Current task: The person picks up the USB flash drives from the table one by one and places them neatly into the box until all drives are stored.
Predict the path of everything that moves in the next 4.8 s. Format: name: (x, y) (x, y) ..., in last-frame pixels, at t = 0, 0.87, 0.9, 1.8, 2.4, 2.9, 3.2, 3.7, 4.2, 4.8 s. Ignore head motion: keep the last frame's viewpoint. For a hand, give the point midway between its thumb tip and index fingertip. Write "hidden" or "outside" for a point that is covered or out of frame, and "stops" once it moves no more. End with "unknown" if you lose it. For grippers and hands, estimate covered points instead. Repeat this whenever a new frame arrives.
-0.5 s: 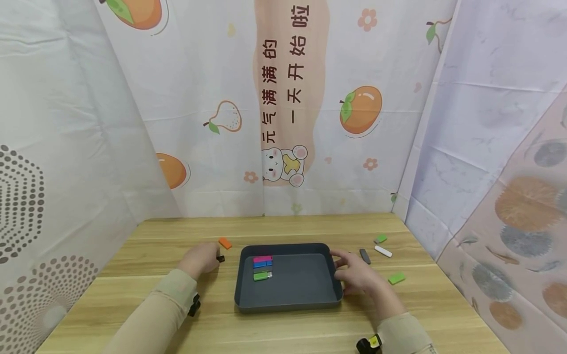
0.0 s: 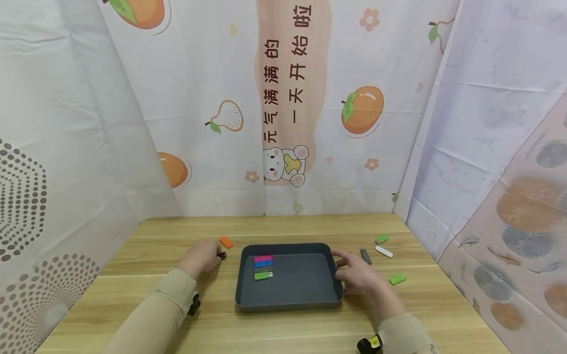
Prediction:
black USB flash drive: (221, 256) (230, 239) (230, 239) (244, 238) (253, 245) (257, 253) (261, 259) (264, 267) (266, 275) (267, 278)
left hand: (215, 262) (227, 246) (228, 246) (242, 243) (251, 250) (257, 259) (259, 266) (262, 274) (262, 281) (264, 283)

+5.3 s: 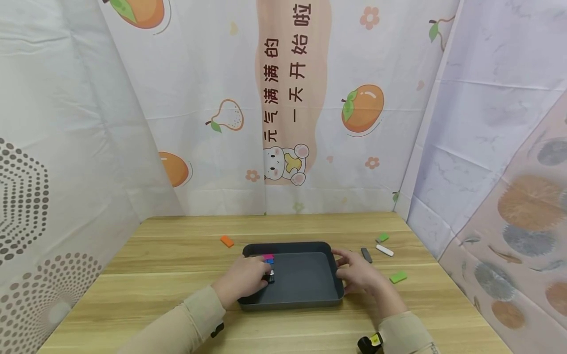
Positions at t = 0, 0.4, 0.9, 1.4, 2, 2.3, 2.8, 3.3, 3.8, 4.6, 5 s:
orange USB flash drive: (227, 241) (227, 241) (227, 241) (227, 241) (227, 241) (227, 241) (227, 241) (227, 241) (227, 241) (225, 250) (224, 255)
left hand: (265, 283) (265, 284) (265, 284) (267, 273) (258, 241) (246, 235) (231, 235) (228, 244) (228, 254) (226, 259) (220, 265)

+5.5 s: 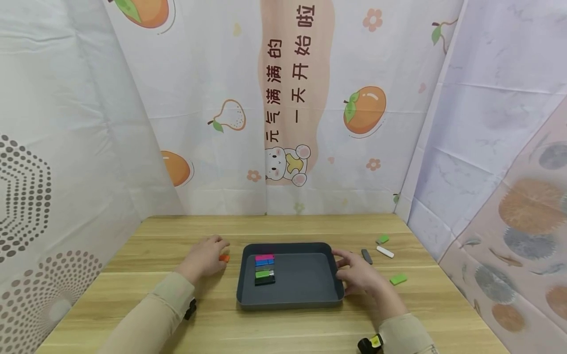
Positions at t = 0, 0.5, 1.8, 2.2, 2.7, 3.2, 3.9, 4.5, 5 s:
orange USB flash drive: (224, 258) (222, 258) (224, 260) (225, 258) (226, 249) (232, 241) (248, 243) (260, 256) (266, 271)
left hand: (223, 257) (221, 261) (219, 266) (220, 265) (223, 256) (229, 246) (246, 249) (258, 263) (262, 278)

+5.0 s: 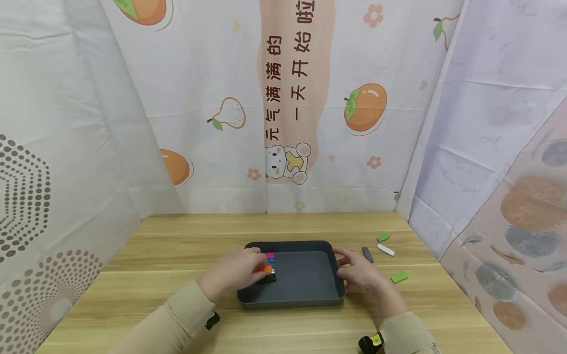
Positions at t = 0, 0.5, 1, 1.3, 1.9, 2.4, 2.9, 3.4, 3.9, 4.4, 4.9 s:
orange USB flash drive: (266, 269) (269, 277) (270, 280) (269, 281) (270, 282) (271, 284) (270, 284) stops
left hand: (262, 276) (265, 284) (264, 289) (264, 290) (265, 291) (265, 292) (265, 291) (269, 271) (265, 243) (257, 231) (248, 235)
right hand: (334, 264) (334, 264) (334, 264) (334, 264) (335, 264) (335, 264) (335, 265) (335, 251) (330, 235) (322, 229) (311, 231)

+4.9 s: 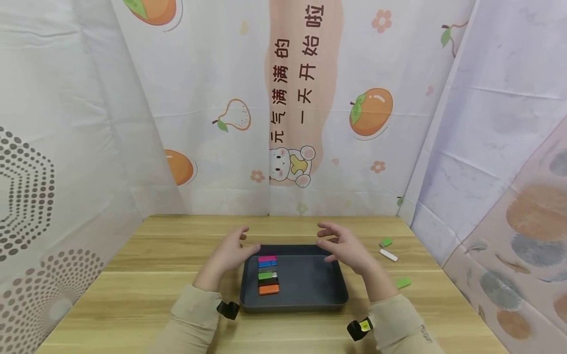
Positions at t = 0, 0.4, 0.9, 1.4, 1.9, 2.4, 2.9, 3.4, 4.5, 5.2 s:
left hand: (252, 238) (250, 245) (246, 252) stops
right hand: (316, 235) (306, 241) (292, 251) (284, 257) (282, 260) (285, 252) (296, 240) (317, 228) (351, 241) (353, 256)

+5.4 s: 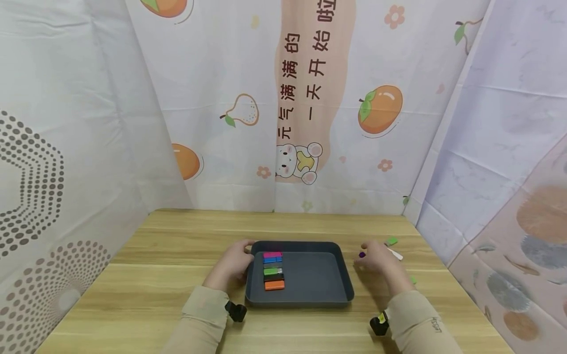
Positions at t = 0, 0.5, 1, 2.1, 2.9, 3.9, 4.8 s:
purple USB flash drive: (362, 255) (357, 257) (358, 259) (357, 259) (358, 247) (349, 220) (318, 221)
right hand: (359, 257) (355, 260) (359, 262) (361, 265) (359, 254) (348, 225) (316, 225)

